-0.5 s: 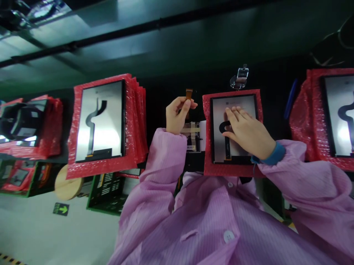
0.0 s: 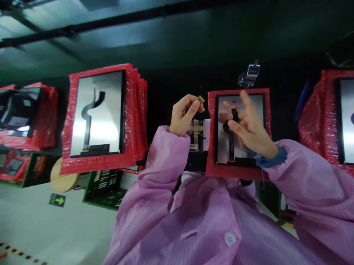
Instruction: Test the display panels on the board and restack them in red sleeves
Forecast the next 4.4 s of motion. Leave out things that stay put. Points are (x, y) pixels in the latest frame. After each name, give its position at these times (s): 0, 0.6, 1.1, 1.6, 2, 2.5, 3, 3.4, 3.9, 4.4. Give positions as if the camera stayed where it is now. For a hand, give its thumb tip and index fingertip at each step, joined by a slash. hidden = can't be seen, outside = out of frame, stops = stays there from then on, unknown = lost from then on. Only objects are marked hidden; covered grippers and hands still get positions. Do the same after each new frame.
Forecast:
display panel with black flex cable: (241, 130) (241, 130) (241, 130) (241, 130) (241, 130) (241, 130) (241, 130) (241, 130) (246, 131) (199, 128)
orange test ribbon cable: (200, 102) (211, 122) (211, 122) (211, 122) (212, 122) (202, 119) (203, 119) (203, 119) (203, 119) hidden
left hand: (199, 99)/(201, 107) (212, 122)/(211, 127) (213, 122)/(212, 128) (214, 124)/(212, 129) (217, 125)/(214, 128) (190, 124)/(194, 120) (200, 150)/(202, 139) (202, 151)/(204, 140) (221, 159)/(224, 148) (186, 123)/(195, 101)
right hand: (228, 120)/(227, 97) (219, 128)/(218, 132) (218, 128)/(217, 131) (217, 128)/(215, 132) (217, 131)/(216, 132) (221, 126)/(215, 126) (276, 119)/(261, 119) (270, 153)/(267, 146) (281, 155)/(278, 141) (235, 166)/(228, 139)

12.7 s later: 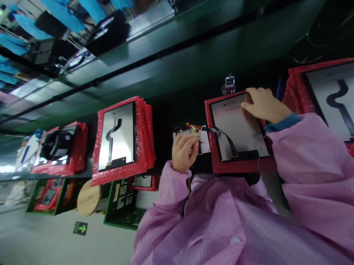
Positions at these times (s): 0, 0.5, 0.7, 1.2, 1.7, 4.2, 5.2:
display panel with black flex cable: (239, 127) (236, 127) (236, 127) (236, 127) (234, 128) (132, 136) (132, 136)
display panel on red bubble sleeve: (333, 101) (333, 101) (333, 101) (333, 101) (333, 101) (333, 101) (321, 106)
orange test ribbon cable: (194, 127) (202, 129) (202, 129) (201, 129) (187, 115) stops
left hand: (199, 142)/(202, 138) (204, 128)/(203, 133) (206, 129)/(205, 134) (206, 128)/(205, 135) (221, 148)/(201, 128) (232, 161)/(239, 154) unknown
right hand: (238, 103)/(241, 94) (210, 132)/(209, 135) (209, 132)/(209, 135) (208, 131)/(210, 134) (241, 90)/(241, 90) outside (337, 149)/(318, 144)

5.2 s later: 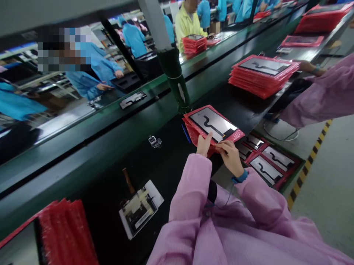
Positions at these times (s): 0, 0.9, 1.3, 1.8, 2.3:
display panel on red bubble sleeve: (212, 124) (182, 165) (180, 162) (178, 161) (175, 156)
right hand: (217, 147)/(213, 148) (208, 161)/(202, 155) (203, 161)/(198, 155) (212, 175)/(208, 166) (212, 175)/(205, 165)

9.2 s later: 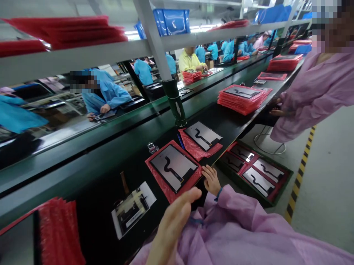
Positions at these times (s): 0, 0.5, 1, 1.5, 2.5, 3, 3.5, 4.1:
display panel on red bubble sleeve: (173, 166) (173, 166) (173, 164) (171, 167) (171, 166) (165, 165) stops
orange test ribbon cable: (124, 183) (124, 183) (124, 183) (124, 183) (124, 183) (119, 177) (114, 175) (125, 175)
left hand: (185, 230)/(171, 196) (192, 198)/(196, 187) (191, 196)/(194, 188) (177, 193)/(175, 187) (130, 182)/(122, 179) (126, 179)/(113, 175) (115, 173)/(123, 173) (123, 172)/(130, 173)
right hand: (207, 178)/(200, 171) (206, 180)/(202, 175) (206, 179)/(205, 175) (197, 177)/(200, 169) (162, 150)/(159, 147) (157, 158)/(154, 153) (158, 173)/(154, 161) (154, 168)/(147, 154)

